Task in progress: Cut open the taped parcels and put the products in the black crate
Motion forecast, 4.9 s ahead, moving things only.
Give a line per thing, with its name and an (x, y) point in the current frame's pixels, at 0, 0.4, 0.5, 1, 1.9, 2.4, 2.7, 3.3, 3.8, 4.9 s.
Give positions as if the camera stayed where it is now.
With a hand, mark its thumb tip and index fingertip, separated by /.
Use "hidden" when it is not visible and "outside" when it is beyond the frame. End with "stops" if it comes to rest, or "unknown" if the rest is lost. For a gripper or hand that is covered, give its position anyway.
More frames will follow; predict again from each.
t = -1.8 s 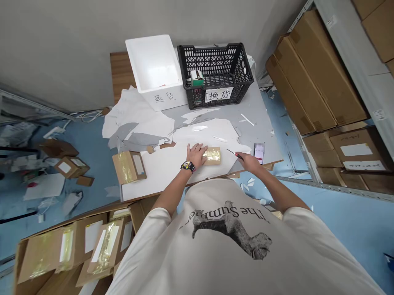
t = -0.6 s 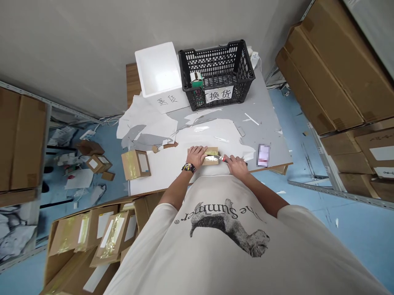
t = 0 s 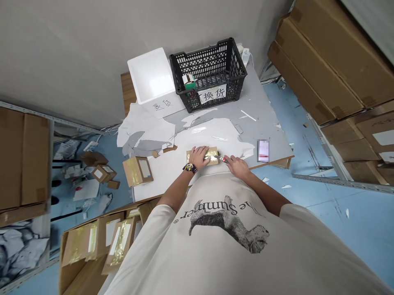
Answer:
red and black utility knife: (223, 159) (223, 158) (223, 158) (221, 157) (223, 153) (218, 144) (225, 148) (225, 154) (226, 158) (179, 162)
left hand: (210, 157)/(210, 147) (211, 153)/(213, 147) (210, 152)/(213, 147) (209, 150)/(211, 148) (212, 165)/(213, 155) (214, 165)/(213, 155) (214, 166)/(213, 156) (213, 166)/(214, 156) (212, 164)/(213, 155) (183, 161)/(182, 161)
right hand: (227, 164)/(225, 156) (227, 164)/(225, 156) (226, 164)/(224, 156) (225, 163)/(224, 154) (225, 153)/(222, 150) (214, 151)/(216, 148) (220, 149)/(222, 150) (226, 158)/(228, 160) (226, 162)/(229, 163) (208, 162)/(200, 154)

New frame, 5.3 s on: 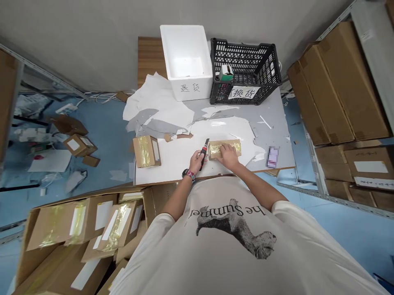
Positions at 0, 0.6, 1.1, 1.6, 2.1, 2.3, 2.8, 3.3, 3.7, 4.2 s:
red and black utility knife: (203, 152) (198, 158) (200, 155) (204, 159) (191, 157) (200, 162) (200, 162) (203, 156) (203, 152) (194, 145)
left hand: (206, 152)/(204, 152) (200, 159)/(200, 156) (200, 157)/(202, 154) (201, 160)/(202, 158) (192, 159)/(191, 154) (199, 165)/(200, 157) (198, 167)/(199, 160) (202, 162)/(205, 155) (202, 158)/(206, 153) (194, 150)/(196, 143)
right hand: (217, 157)/(218, 149) (215, 157)/(216, 149) (215, 158)/(216, 148) (214, 154)/(216, 150) (218, 150)/(216, 141) (218, 148)/(216, 140) (220, 149)/(215, 141) (220, 149)/(216, 142) stops

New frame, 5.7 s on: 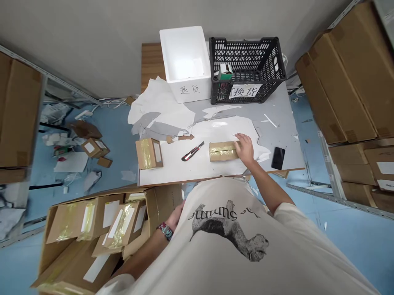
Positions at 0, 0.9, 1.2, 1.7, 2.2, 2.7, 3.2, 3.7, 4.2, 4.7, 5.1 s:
left hand: (191, 195)/(200, 200) (215, 140)/(214, 143) (212, 139)/(211, 141) (220, 160)/(220, 158) (213, 162)/(215, 149) (216, 163)/(218, 143) (215, 159)/(217, 140) (219, 159)/(215, 138) stops
right hand: (235, 142)/(233, 136) (236, 152)/(239, 142) (229, 163)/(228, 154) (231, 169)/(225, 162) (226, 157)/(222, 156) (239, 156)/(237, 145) (239, 154)/(236, 142) (237, 151)/(232, 143) (219, 155)/(216, 147) (219, 155)/(213, 145) (224, 152)/(221, 142)

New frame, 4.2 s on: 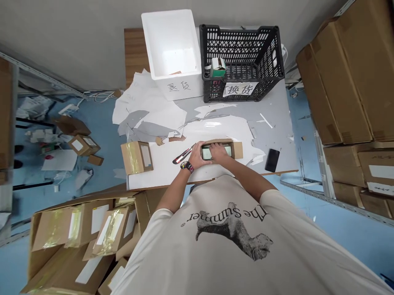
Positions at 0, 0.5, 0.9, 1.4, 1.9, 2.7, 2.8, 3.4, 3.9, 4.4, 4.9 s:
small taped cardboard parcel: (218, 152) (219, 150) (219, 150) (215, 148) (213, 141) (214, 136) stops
green and white product box: (217, 152) (219, 149) (212, 150) (221, 148) (222, 139) (230, 154) (226, 157) (221, 159) (221, 162) (225, 162) (225, 160)
left hand: (214, 162)/(207, 142) (213, 161)/(207, 143) (212, 161)/(207, 143) (210, 159)/(208, 140) (206, 152)/(203, 132) (210, 155)/(210, 139) (214, 164)/(215, 148) (218, 166)/(219, 154) (217, 168)/(217, 155) (216, 165)/(223, 159) (219, 162)/(224, 157)
right hand: (212, 157)/(209, 149) (212, 157)/(206, 147) (216, 155)/(214, 145) (223, 155)/(221, 141) (218, 144)/(223, 132) (223, 160)/(235, 147) (220, 162)/(230, 150) (216, 165)/(224, 149) (223, 163)/(224, 152) (234, 159)/(233, 152) (232, 155)/(232, 147)

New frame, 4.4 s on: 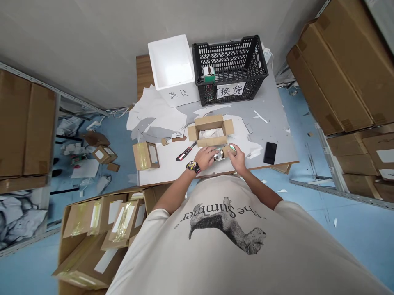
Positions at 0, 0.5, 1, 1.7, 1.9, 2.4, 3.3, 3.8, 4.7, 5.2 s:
white bottle with silver lid: (219, 154) (218, 151) (213, 146) (218, 131) (222, 129) (222, 133) (227, 133) (224, 132) (231, 135) (232, 136)
left hand: (213, 158)/(219, 153) (216, 156)/(220, 151) (213, 151)/(214, 142) (213, 123)/(210, 115) (221, 135)/(221, 125) (227, 140)/(222, 132) (215, 141)/(222, 139) (212, 143)/(207, 130) (213, 142)/(219, 136) (227, 155)/(218, 138)
right hand: (228, 151)/(229, 145) (227, 148)/(227, 142) (225, 149)/(225, 141) (217, 145)/(221, 130) (224, 144)/(217, 136) (234, 129)/(232, 122) (234, 129)/(236, 116) (244, 124)/(239, 116) (250, 129)/(247, 111) (252, 126)/(244, 112)

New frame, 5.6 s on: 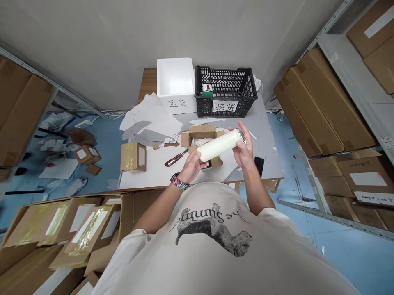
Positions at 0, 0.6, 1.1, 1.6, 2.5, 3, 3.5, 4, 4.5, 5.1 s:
white bottle with silver lid: (219, 145) (223, 146) (215, 156) (208, 158) (210, 157) (207, 156) (206, 158) (205, 159) (204, 161) hidden
left hand: (200, 151)/(206, 149) (202, 163)/(199, 154) (207, 168)/(205, 159) (206, 169)/(205, 159) (207, 167)/(205, 155) (210, 159)/(207, 147) (207, 163)/(206, 154) (206, 164)/(206, 155) (200, 162)/(198, 159) (197, 164)/(197, 166)
right hand: (234, 141)/(234, 120) (229, 148)/(235, 133) (218, 160)/(220, 146) (211, 163)/(207, 149) (210, 159)/(209, 148) (209, 159)/(211, 143) (211, 167)/(208, 155) (210, 167)/(207, 156) (213, 161)/(221, 151) (203, 165)/(206, 156)

